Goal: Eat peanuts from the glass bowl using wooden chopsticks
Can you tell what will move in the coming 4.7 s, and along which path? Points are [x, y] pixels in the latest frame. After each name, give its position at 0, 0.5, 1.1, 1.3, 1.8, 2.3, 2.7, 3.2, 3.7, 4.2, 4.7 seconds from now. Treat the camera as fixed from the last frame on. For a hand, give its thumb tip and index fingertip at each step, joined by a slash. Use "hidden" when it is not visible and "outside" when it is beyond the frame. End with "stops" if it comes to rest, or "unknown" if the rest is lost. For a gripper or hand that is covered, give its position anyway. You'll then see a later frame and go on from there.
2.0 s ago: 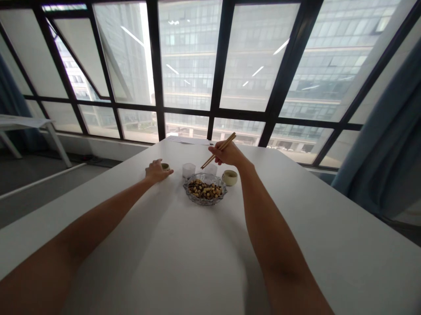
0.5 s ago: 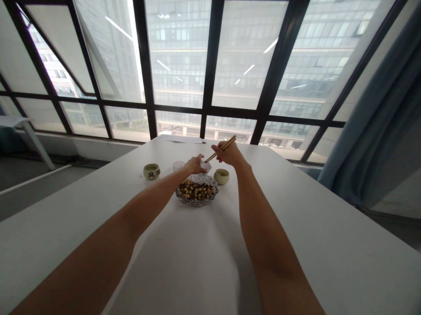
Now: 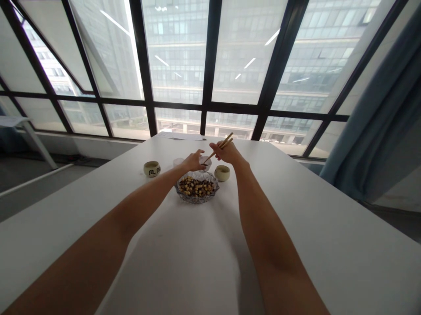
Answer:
pair of wooden chopsticks: [218, 149] [216, 163] [215, 157] [216, 156] [215, 156] [213, 154] [214, 157] [214, 156] [212, 157] [214, 157] [226, 151]
left hand: [205, 168]/[204, 152] [195, 167]/[196, 162] [183, 176]/[185, 171] stops
right hand: [207, 143]/[215, 153] [202, 164]/[214, 167] [205, 158]/[213, 162] [203, 159]/[213, 163] [205, 157]/[214, 163] [203, 155]/[210, 161] [205, 157]/[213, 164] [204, 157]/[213, 164] [201, 160]/[211, 165] [203, 159]/[213, 163] [214, 150]/[222, 157]

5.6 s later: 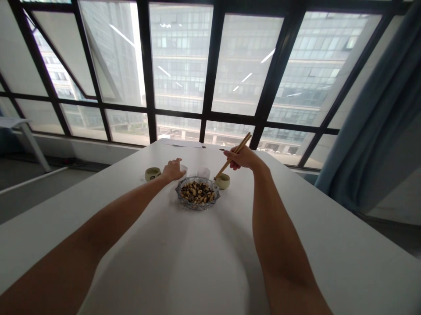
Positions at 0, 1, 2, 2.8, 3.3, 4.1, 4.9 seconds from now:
pair of wooden chopsticks: [233, 156] [244, 157] [240, 158] [222, 164] [221, 165] [217, 166] [228, 160]
left hand: [185, 172]/[181, 161] [223, 191]/[226, 178] [195, 177]/[197, 174] [187, 184]/[188, 178] stops
right hand: [223, 153]/[229, 161] [234, 153]/[240, 161] [231, 156]/[237, 164] [211, 163]/[218, 169] [210, 165]/[219, 171] [207, 165]/[215, 171] [218, 158]/[224, 165]

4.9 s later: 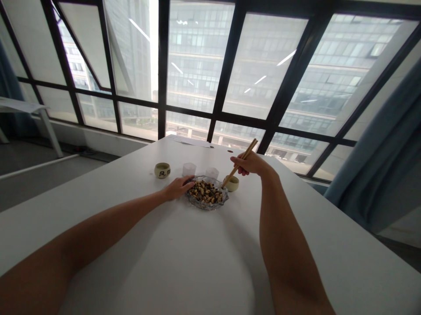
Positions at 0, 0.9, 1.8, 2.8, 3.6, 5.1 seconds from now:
pair of wooden chopsticks: [239, 163] [249, 161] [227, 166] [220, 172] [227, 165] [240, 156]
left hand: [194, 182]/[195, 176] [193, 183]/[194, 176] [194, 182]/[196, 176] [195, 182]/[196, 176] [194, 182]/[196, 176] [169, 170]/[160, 161]
right hand: [230, 159]/[235, 167] [238, 159]/[244, 167] [215, 164]/[222, 172] [208, 169]/[216, 176] [214, 166]/[222, 173] [228, 149]/[233, 160]

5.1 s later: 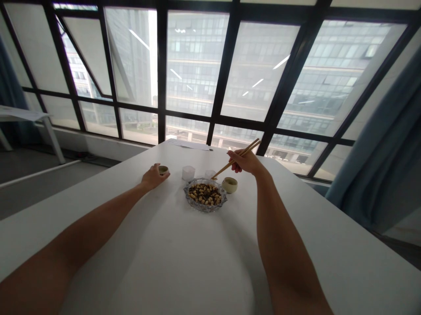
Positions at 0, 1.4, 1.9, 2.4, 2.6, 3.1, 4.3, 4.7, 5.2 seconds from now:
pair of wooden chopsticks: [236, 158] [236, 160] [234, 158] [221, 156] [219, 157] [219, 164] [232, 160] [231, 164] [236, 160]
small translucent plastic cup: [188, 173] [188, 173] [193, 166] [197, 166] [195, 168] [189, 172] stops
left hand: [169, 173]/[160, 165] [177, 171]/[170, 161] [191, 172]/[196, 157] [196, 173]/[198, 156] [196, 173]/[197, 158] [187, 173]/[185, 166] [178, 181]/[178, 173] [178, 181]/[179, 174] [210, 178]/[207, 165]
right hand: [225, 151]/[230, 162] [224, 154]/[231, 165] [223, 150]/[227, 161] [212, 148]/[214, 158] [212, 149]/[213, 160] [207, 161]/[214, 169] [221, 153]/[226, 165] [220, 158]/[227, 169] [225, 153]/[231, 164]

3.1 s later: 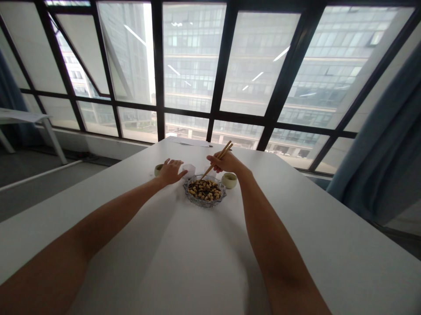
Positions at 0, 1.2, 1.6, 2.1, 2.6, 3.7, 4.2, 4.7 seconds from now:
pair of wooden chopsticks: [217, 160] [230, 156] [230, 160] [234, 156] [238, 153] [229, 167] [222, 166] [219, 164]
left hand: [186, 170]/[185, 163] [177, 178]/[177, 171] [178, 178]/[178, 171] [210, 174]/[206, 162] [211, 174]/[211, 159] [214, 174]/[211, 163] [194, 179]/[195, 172] [195, 184]/[195, 173]
right hand: [205, 158]/[212, 166] [219, 150]/[225, 161] [218, 155]/[225, 165] [223, 149]/[229, 160] [227, 145]/[232, 156] [216, 159]/[227, 171] [212, 161]/[219, 169] [209, 162]/[216, 168]

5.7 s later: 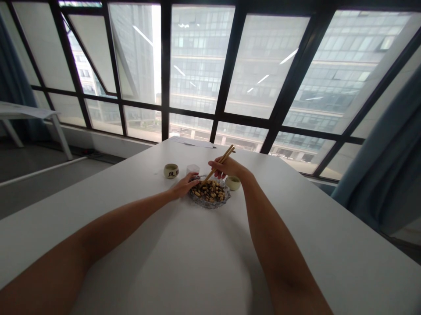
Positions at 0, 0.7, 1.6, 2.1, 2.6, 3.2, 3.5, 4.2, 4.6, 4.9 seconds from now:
pair of wooden chopsticks: [220, 164] [217, 165] [225, 162] [240, 163] [243, 163] [247, 155] [249, 153] [247, 154] [239, 166] [231, 174]
small translucent plastic cup: [217, 174] [217, 174] [217, 174] [217, 174] [217, 174] [221, 169] [223, 169] [224, 169] [219, 175] [217, 175]
left hand: [198, 181]/[198, 175] [199, 181]/[199, 175] [198, 182]/[198, 175] [198, 182]/[198, 176] [205, 179]/[206, 168] [219, 176]/[225, 162] [221, 176]/[228, 161] [224, 175]/[226, 162] [221, 178]/[219, 167] [207, 182]/[206, 175]
right hand: [206, 163]/[214, 171] [203, 167]/[212, 173] [214, 159]/[220, 167] [230, 157]/[236, 167] [234, 157]/[240, 167] [236, 147]/[241, 158] [238, 145]/[241, 157] [237, 145]/[240, 158] [225, 159]/[235, 171] [219, 171]/[229, 177]

